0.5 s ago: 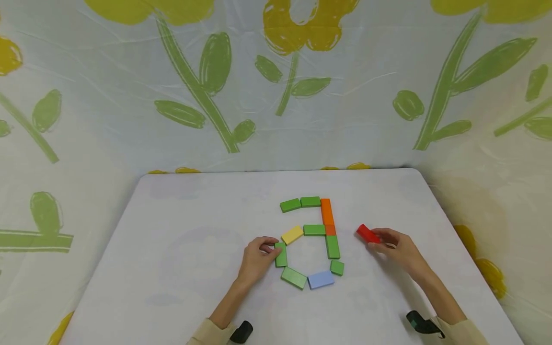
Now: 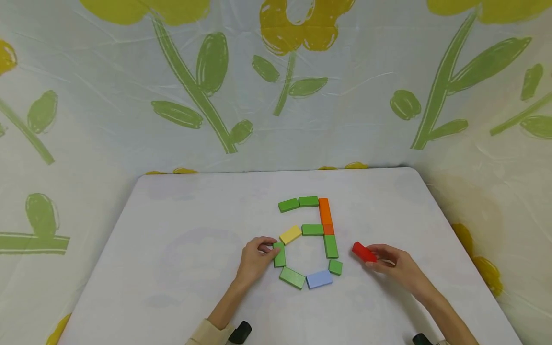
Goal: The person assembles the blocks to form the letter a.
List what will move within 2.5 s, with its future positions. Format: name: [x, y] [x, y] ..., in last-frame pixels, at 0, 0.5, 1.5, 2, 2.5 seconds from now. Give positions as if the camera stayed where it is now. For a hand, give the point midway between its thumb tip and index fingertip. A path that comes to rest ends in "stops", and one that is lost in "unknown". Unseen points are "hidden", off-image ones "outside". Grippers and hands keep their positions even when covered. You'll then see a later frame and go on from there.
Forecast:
red rectangular block: [364, 253] [359, 268] [354, 273] stops
right hand: [369, 257] [364, 272] [358, 278] [358, 278] [362, 266]

